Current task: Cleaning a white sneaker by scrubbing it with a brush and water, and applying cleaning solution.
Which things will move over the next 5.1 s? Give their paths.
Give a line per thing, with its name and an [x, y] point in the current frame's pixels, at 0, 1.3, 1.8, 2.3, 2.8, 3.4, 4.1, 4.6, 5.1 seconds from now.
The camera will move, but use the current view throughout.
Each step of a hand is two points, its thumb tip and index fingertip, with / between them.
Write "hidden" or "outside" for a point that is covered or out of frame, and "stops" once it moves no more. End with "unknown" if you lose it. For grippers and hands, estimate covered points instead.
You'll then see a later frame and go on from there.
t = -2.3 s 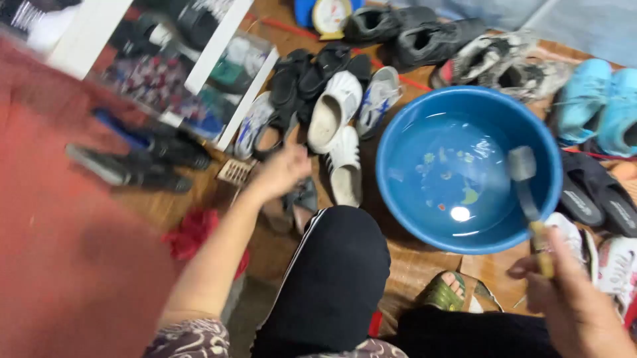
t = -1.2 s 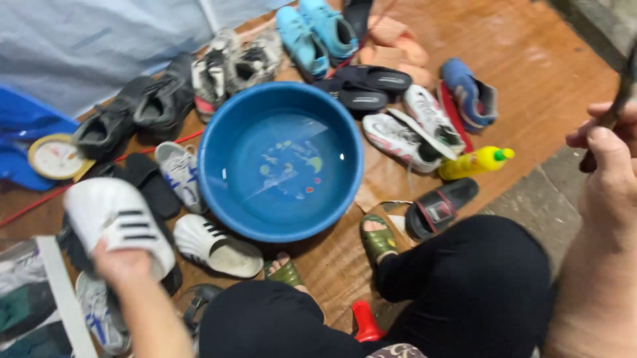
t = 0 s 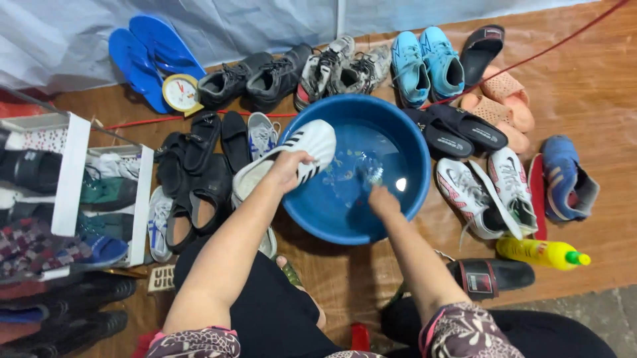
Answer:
white slip-on shoe with black stripes: [289, 159] [287, 160] [287, 168] [285, 169] [294, 163] [284, 161] [281, 166] stops
small scrubbing brush: [373, 181] [346, 160] [333, 158] [330, 156] [313, 164] [336, 160] [334, 162] [351, 152] [328, 145]
left hand: [313, 160]/[306, 147] [313, 190]/[312, 183] [313, 191]/[311, 191] [305, 196]/[304, 199] [324, 184]/[316, 191] [308, 187]/[312, 169] [297, 184]/[299, 155] [299, 183]/[296, 156] [303, 186]/[308, 162]
right hand: [373, 187]/[376, 194] [358, 179]/[351, 163] [347, 182]/[341, 165] [343, 182]/[338, 166] [329, 190]/[323, 175] [344, 179]/[338, 162] [344, 180]/[334, 165] [366, 174]/[360, 163] [351, 171]/[345, 158]

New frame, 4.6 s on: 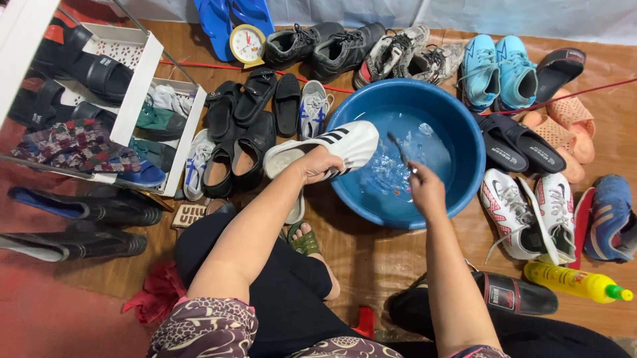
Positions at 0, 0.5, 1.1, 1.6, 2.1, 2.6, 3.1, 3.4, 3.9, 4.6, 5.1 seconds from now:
white slip-on shoe with black stripes: [326, 149] [332, 149] [332, 135] [330, 137] [320, 137] [319, 133] [325, 133] [327, 136] [335, 144] [323, 154] [332, 172]
small scrubbing brush: [401, 153] [387, 139] [390, 152] [370, 154] [358, 154] [382, 163] [385, 140] [395, 153] [348, 160] [407, 163] [374, 175]
left hand: [343, 170]/[345, 144] [348, 174]/[357, 152] [350, 168]/[349, 163] [342, 169]/[339, 174] [337, 168]/[336, 171] [336, 164]/[335, 165] [346, 165]/[338, 168] [346, 165]/[343, 168] [340, 163]/[344, 140] [331, 158]/[337, 138] [310, 132]/[354, 144]
right hand: [411, 179]/[408, 166] [403, 170]/[401, 155] [401, 174]/[397, 156] [384, 176]/[378, 160] [378, 185]/[371, 169] [391, 182]/[384, 166] [393, 176]/[392, 160] [400, 177]/[399, 160] [365, 193]/[360, 177] [415, 184]/[412, 172] [383, 191]/[376, 177]

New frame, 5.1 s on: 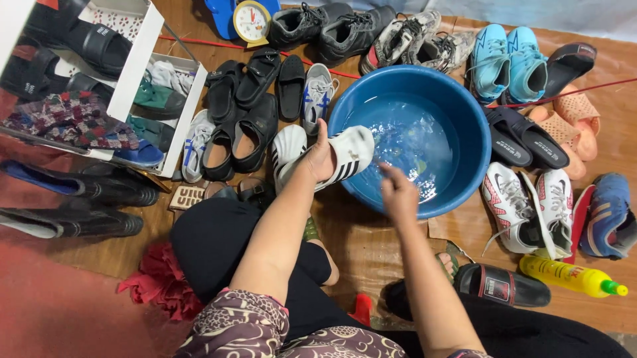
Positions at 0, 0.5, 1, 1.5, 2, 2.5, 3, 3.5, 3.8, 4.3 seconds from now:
white slip-on shoe with black stripes: [336, 157] [337, 157] [340, 159] [344, 159] [345, 160] [342, 157] [338, 160] [338, 157] [340, 157] [343, 133]
small scrubbing brush: [379, 163] [343, 167] [368, 160] [361, 172] [377, 178] [369, 175] [377, 153] [376, 171] [383, 150] [414, 137]
left hand: [317, 114]/[360, 129] [311, 118]/[355, 129] [316, 120]/[358, 132] [352, 132]/[366, 141] [350, 132]/[357, 143] [345, 138]/[356, 140] [345, 161]/[351, 149] [339, 156]/[346, 146] [340, 157]/[347, 147] [362, 169]/[365, 153]
right hand: [388, 180]/[382, 165] [361, 196]/[356, 182] [378, 186]/[374, 174] [366, 206]/[366, 189] [379, 203]/[379, 189] [368, 196]/[370, 179] [381, 181]/[381, 169] [373, 202]/[375, 189] [383, 173]/[384, 163] [413, 172]/[415, 157]

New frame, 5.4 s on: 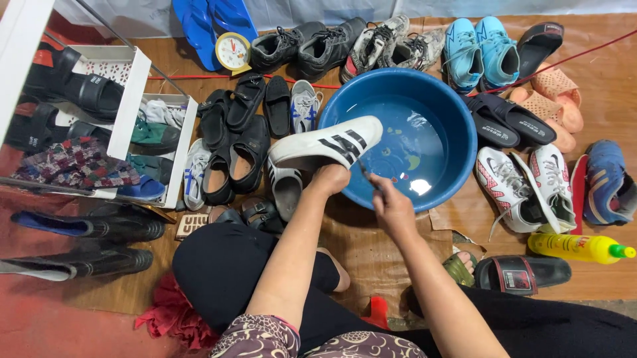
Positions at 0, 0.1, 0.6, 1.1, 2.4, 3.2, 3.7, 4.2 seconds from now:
white slip-on shoe with black stripes: [326, 144] [323, 144] [330, 142] [335, 155] [335, 163] [328, 171] [329, 165] [334, 166]
small scrubbing brush: [362, 167] [364, 157] [353, 164] [392, 160] [356, 163] [393, 165] [381, 168] [365, 169]
left hand: [348, 170]/[341, 175] [347, 170]/[339, 175] [354, 168]/[357, 169] [348, 170]/[348, 145] [346, 144]/[361, 155] [339, 179]/[339, 166] [347, 188]/[350, 188] [352, 171]/[351, 168]
right hand: [377, 194]/[372, 179] [383, 194]/[379, 179] [372, 194]/[367, 177] [398, 185]/[395, 166] [367, 191]/[363, 179] [416, 185]/[403, 175] [392, 182]/[387, 173] [383, 187]/[381, 180]

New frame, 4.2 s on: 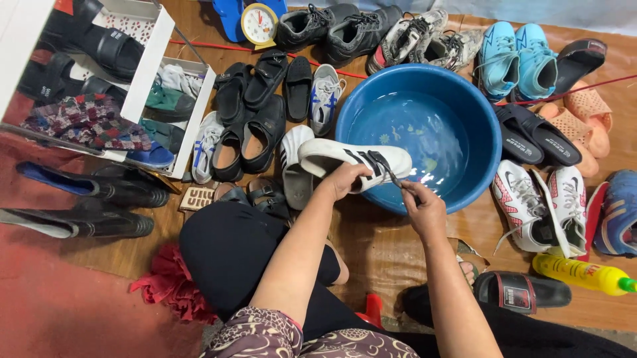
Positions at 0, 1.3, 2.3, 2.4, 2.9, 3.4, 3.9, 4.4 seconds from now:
white slip-on shoe with black stripes: [355, 164] [355, 148] [357, 144] [355, 141] [356, 145] [355, 143] [358, 137] [362, 149]
small scrubbing brush: [388, 171] [372, 166] [384, 171] [398, 162] [401, 162] [407, 159] [431, 154] [421, 151]
left hand: [374, 172]/[372, 168] [375, 177]/[376, 163] [368, 177]/[365, 174] [369, 173]/[365, 172] [373, 173]/[367, 173] [376, 170]/[372, 169] [371, 168]/[373, 152] [375, 165]/[369, 144]
right hand: [405, 192]/[403, 185] [384, 192]/[384, 184] [390, 185]/[388, 177] [407, 188]/[406, 180] [404, 187]/[406, 179] [407, 186]/[409, 178] [430, 181]/[432, 175] [423, 179]/[423, 171]

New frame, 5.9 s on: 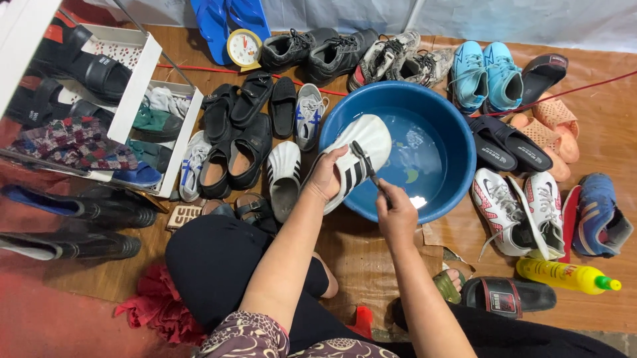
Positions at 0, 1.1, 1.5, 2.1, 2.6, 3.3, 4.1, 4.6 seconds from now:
white slip-on shoe with black stripes: [348, 159] [348, 164] [348, 173] [352, 168] [352, 166] [338, 174] [335, 177] [340, 179]
small scrubbing brush: [367, 165] [364, 164] [365, 164] [364, 166] [370, 180] [368, 179] [378, 179] [358, 178]
left hand: [348, 147]/[355, 142] [331, 130]/[370, 137] [347, 145]/[378, 155] [323, 136]/[374, 140] [307, 134]/[361, 129] [366, 200]/[352, 186] [341, 182]/[339, 163] [346, 185]/[341, 163]

